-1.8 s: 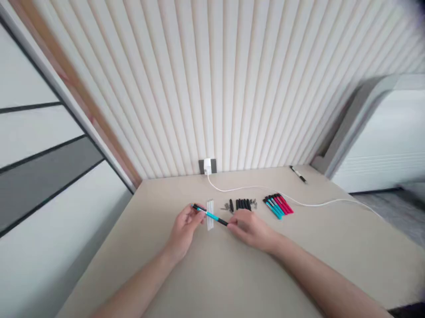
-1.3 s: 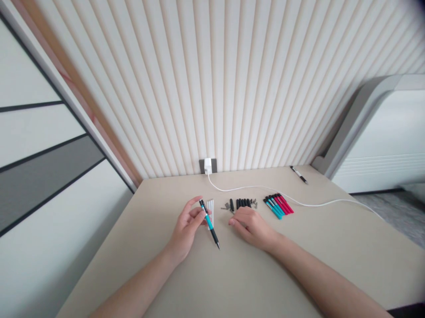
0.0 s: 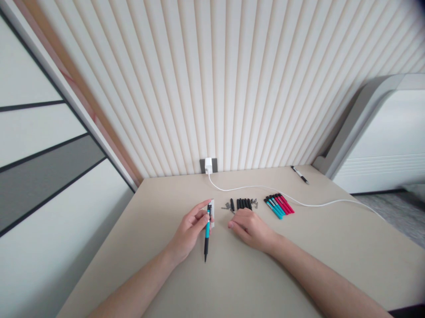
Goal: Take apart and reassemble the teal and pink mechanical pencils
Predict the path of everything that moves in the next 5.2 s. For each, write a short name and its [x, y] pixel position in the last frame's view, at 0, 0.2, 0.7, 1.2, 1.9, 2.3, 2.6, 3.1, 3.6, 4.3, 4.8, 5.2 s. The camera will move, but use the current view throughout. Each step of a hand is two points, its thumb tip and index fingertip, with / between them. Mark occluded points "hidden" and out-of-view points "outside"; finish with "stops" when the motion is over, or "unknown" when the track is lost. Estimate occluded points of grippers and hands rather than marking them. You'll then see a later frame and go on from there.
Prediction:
assembled teal mechanical pencil with black grip: [207, 231] [208, 231] [211, 229] [213, 231] [212, 232] [214, 232] [213, 233] [213, 234] [212, 223] [281, 166] [295, 175] [295, 176]
left hand: [210, 215]/[211, 201] [209, 214]/[209, 200] [210, 216]/[209, 200] [217, 226]/[212, 202] [216, 225]/[211, 200] [216, 226]/[213, 202] [216, 226]/[214, 206] [215, 224]/[214, 206] [212, 221]/[207, 203] [217, 230]/[223, 231] [217, 236]/[226, 238] [218, 237]/[227, 239]
right hand: [230, 225]/[237, 234] [229, 225]/[237, 234] [229, 226]/[236, 235] [229, 226]/[236, 236] [229, 226]/[237, 235] [229, 226]/[237, 234] [229, 226]/[237, 235] [229, 226]/[236, 235] [221, 243]/[221, 241] [283, 173]/[283, 171] [299, 181]/[299, 180] [304, 185]/[301, 184]

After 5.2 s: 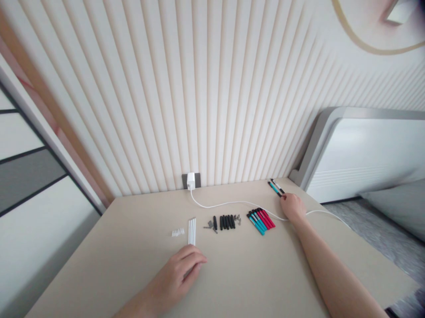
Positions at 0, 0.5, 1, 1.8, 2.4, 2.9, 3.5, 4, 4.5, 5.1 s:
left hand: [199, 265]/[209, 266] [199, 267]/[209, 268] [199, 267]/[209, 269] [189, 249]/[195, 249] [183, 245]/[191, 238] [193, 257]/[203, 259] [196, 259]/[205, 260] stops
right hand: [284, 198]/[281, 198] [284, 194]/[282, 197] [284, 193]/[283, 196] [208, 235]/[206, 237] [221, 233]/[216, 234] [220, 232]/[213, 227] [221, 228]/[217, 228] [222, 225]/[219, 226] [220, 228]/[218, 229] [222, 223]/[220, 226]

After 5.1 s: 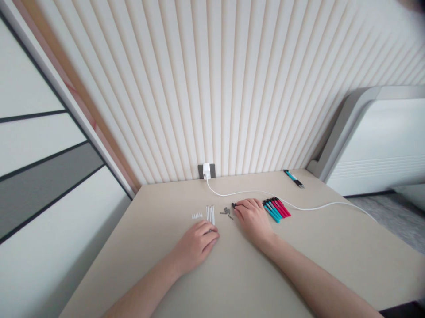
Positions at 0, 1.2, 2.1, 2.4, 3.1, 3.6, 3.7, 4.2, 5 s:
black pencil grip section: [234, 206] [215, 227] [214, 226] [213, 228] [219, 232] [217, 233] [219, 234] [225, 241] [224, 245]
teal pencil barrel with black top: [270, 213] [270, 213] [270, 213] [270, 213] [270, 213] [270, 213] [270, 213] [264, 203] [256, 199]
left hand: [216, 239]/[221, 241] [211, 230]/[215, 229] [210, 230]/[217, 228] [210, 230]/[216, 229] [216, 236]/[223, 231] [216, 236]/[219, 233] [217, 237]/[220, 234] [222, 246]/[224, 242] [223, 250]/[225, 244]
right hand: [236, 209]/[235, 212] [227, 225]/[221, 218] [233, 219]/[233, 222] [232, 219]/[233, 223] [234, 215]/[235, 221] [222, 235]/[217, 233] [223, 236]/[218, 234] [265, 204]/[269, 207] [257, 194]/[255, 197]

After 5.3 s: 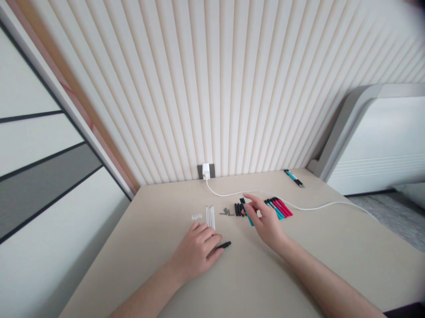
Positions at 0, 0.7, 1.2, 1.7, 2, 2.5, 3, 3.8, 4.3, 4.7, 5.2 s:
black pencil grip section: [224, 246] [221, 241] [221, 241] [221, 241] [221, 241] [221, 241] [221, 241] [221, 241] [221, 239] [231, 224] [232, 217]
teal pencil barrel with black top: [247, 212] [238, 220] [240, 215] [240, 219] [236, 222] [227, 222] [224, 222] [203, 226] stops
small white plastic clicker piece: [193, 217] [194, 218] [193, 219] [215, 224] [215, 227] [215, 229] hidden hidden hidden hidden hidden
left hand: [222, 248]/[222, 242] [193, 220]/[195, 220] [193, 219]/[193, 221] [210, 231]/[216, 227] [210, 231]/[215, 232] [212, 231]/[216, 231] [207, 232]/[213, 227] [203, 229]/[207, 225] [209, 228]/[209, 230] stops
right hand: [247, 206]/[243, 198] [237, 219]/[230, 211] [238, 216]/[231, 207] [234, 219]/[231, 215] [236, 215]/[234, 210] [236, 218]/[238, 216] [229, 222]/[229, 221] [229, 230]/[225, 232] [226, 240]/[222, 241] [235, 227]/[230, 225] [221, 238]/[216, 238]

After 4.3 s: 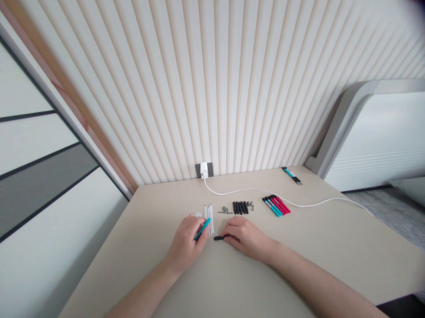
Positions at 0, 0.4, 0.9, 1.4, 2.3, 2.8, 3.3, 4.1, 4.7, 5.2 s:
black pencil grip section: [220, 238] [229, 222] [231, 215] stops
teal pencil barrel with black top: [203, 229] [204, 229] [203, 228] [203, 228] [204, 230] [206, 232] [208, 230] [216, 236] hidden hidden
thin white refill tube: [212, 219] [212, 219] [213, 219] [214, 221] [215, 239] [216, 261] [223, 225] [222, 223] [221, 221] [222, 228]
left hand: [208, 227]/[207, 229] [209, 228]/[208, 231] [208, 226]/[207, 228] [210, 227]/[208, 230] [210, 229]/[210, 227] [212, 232]/[215, 226] [212, 230]/[216, 225] [215, 237]/[220, 232] [208, 229]/[218, 222] [212, 234]/[221, 227]
right hand: [225, 238]/[221, 240] [234, 225]/[229, 223] [220, 236]/[215, 237] [221, 239]/[217, 238] [220, 250]/[212, 249] [216, 264]/[218, 262] [228, 226]/[227, 227] [225, 236]/[215, 225] [232, 218]/[229, 218] [227, 229]/[226, 230]

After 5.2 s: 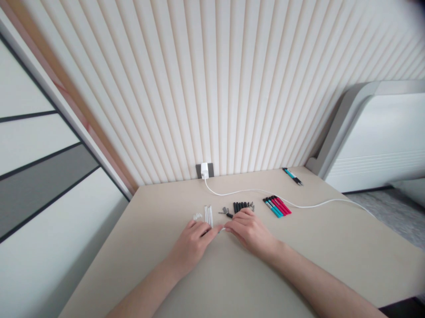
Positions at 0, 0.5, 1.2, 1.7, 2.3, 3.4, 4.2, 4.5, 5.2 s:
black pencil grip section: [230, 216] [230, 216] [232, 218] [228, 226] [228, 226] [228, 226] [229, 225] [229, 225] [230, 216]
thin white refill tube: [222, 229] [213, 215] [218, 219] [214, 219] [215, 224] [216, 228] [218, 231] [215, 228] [215, 225]
left hand: [212, 235]/[222, 228] [206, 226]/[212, 218] [206, 229]/[213, 222] [204, 228]/[212, 221] [208, 228]/[209, 230] [210, 231]/[211, 233] [213, 236]/[214, 238] [210, 231]/[212, 233] [210, 230]/[212, 230]
right hand: [228, 229]/[227, 231] [234, 220]/[234, 218] [235, 214]/[232, 216] [234, 213]/[233, 217] [232, 217]/[232, 219] [228, 226]/[226, 228] [225, 232]/[222, 229] [230, 228]/[228, 226] [230, 216]/[230, 210]

